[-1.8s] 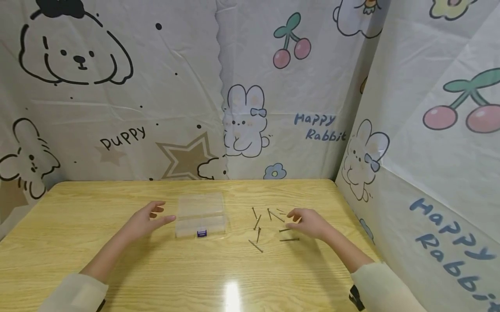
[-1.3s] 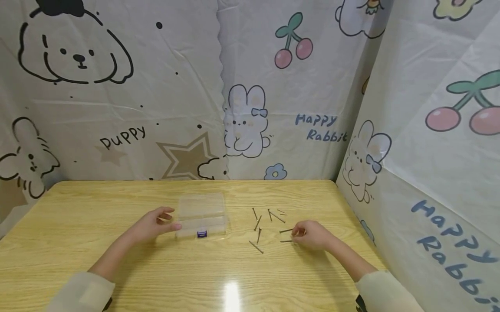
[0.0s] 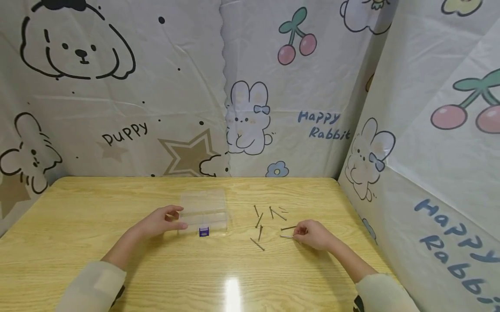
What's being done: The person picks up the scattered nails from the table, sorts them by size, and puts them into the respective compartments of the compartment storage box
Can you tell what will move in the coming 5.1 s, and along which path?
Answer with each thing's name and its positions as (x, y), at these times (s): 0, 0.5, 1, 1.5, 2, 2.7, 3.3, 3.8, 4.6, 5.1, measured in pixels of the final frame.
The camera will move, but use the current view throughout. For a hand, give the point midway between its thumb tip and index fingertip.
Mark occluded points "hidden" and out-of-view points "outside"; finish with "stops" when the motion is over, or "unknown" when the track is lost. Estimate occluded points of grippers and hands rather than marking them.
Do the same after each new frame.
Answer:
long metal nail: (287, 237) (282, 231) (276, 228) (268, 227) (256, 223) (242, 222) (224, 223) (210, 222) (197, 223) (190, 224)
right hand: (292, 234) (287, 229) (282, 227) (273, 225) (263, 222) (249, 221) (232, 222) (219, 221) (207, 223) (199, 222)

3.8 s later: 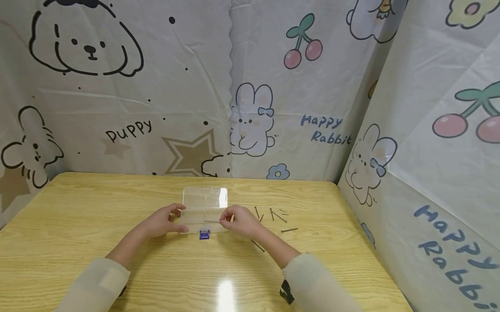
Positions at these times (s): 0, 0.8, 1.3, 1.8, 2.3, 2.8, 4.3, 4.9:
long metal nail: (212, 222) (199, 222) (192, 223) (191, 222) (190, 222) (190, 222) (193, 226) (193, 226)
right hand: (221, 221) (208, 222) (201, 222) (200, 221) (200, 222) (200, 221) (210, 216) (231, 215)

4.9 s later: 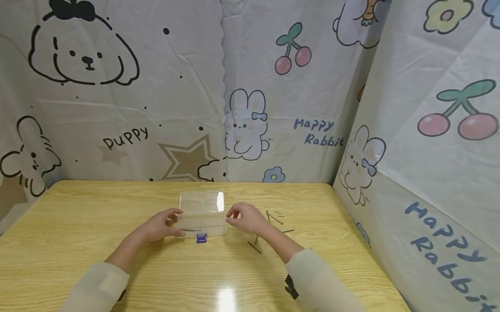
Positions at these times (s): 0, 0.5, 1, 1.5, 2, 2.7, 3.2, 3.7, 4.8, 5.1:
long metal nail: (287, 231) (287, 231) (287, 231) (287, 231) (287, 231) (286, 231) (284, 232) (283, 230) (270, 225) (267, 224)
right hand: (227, 218) (250, 219) (272, 223) (287, 225) (294, 226) (291, 229) (290, 230) (290, 230) (278, 225) (274, 225)

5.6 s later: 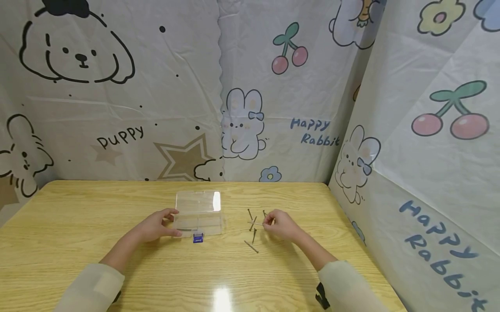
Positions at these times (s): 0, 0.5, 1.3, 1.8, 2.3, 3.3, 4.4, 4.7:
long metal nail: (256, 223) (246, 222) (232, 222) (223, 224) (215, 224) (200, 223) (186, 225) (185, 225)
right hand: (263, 224) (254, 223) (240, 222) (232, 224) (225, 224) (211, 224) (198, 226) (197, 225)

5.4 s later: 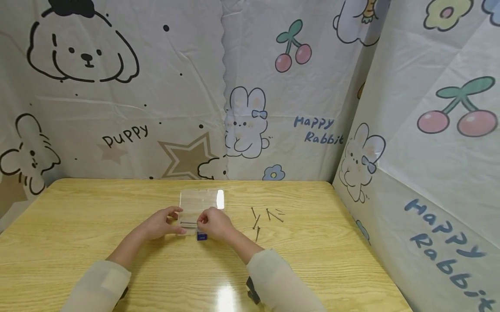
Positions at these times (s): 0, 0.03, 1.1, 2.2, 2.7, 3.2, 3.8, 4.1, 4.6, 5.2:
right hand: (201, 223) (201, 223) (203, 218) (232, 210) (247, 209) (263, 209) (279, 213) (282, 217) stops

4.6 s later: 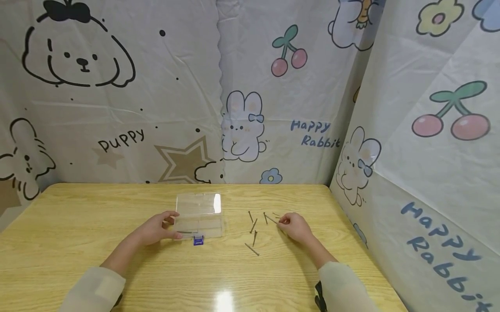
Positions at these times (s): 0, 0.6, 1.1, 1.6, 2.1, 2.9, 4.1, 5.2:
long metal nail: (273, 220) (274, 219) (275, 217) (272, 217) (265, 217) (252, 219) (231, 221) (213, 222)
right hand: (278, 222) (280, 221) (281, 220) (278, 219) (272, 218) (261, 220) (240, 221) (224, 222)

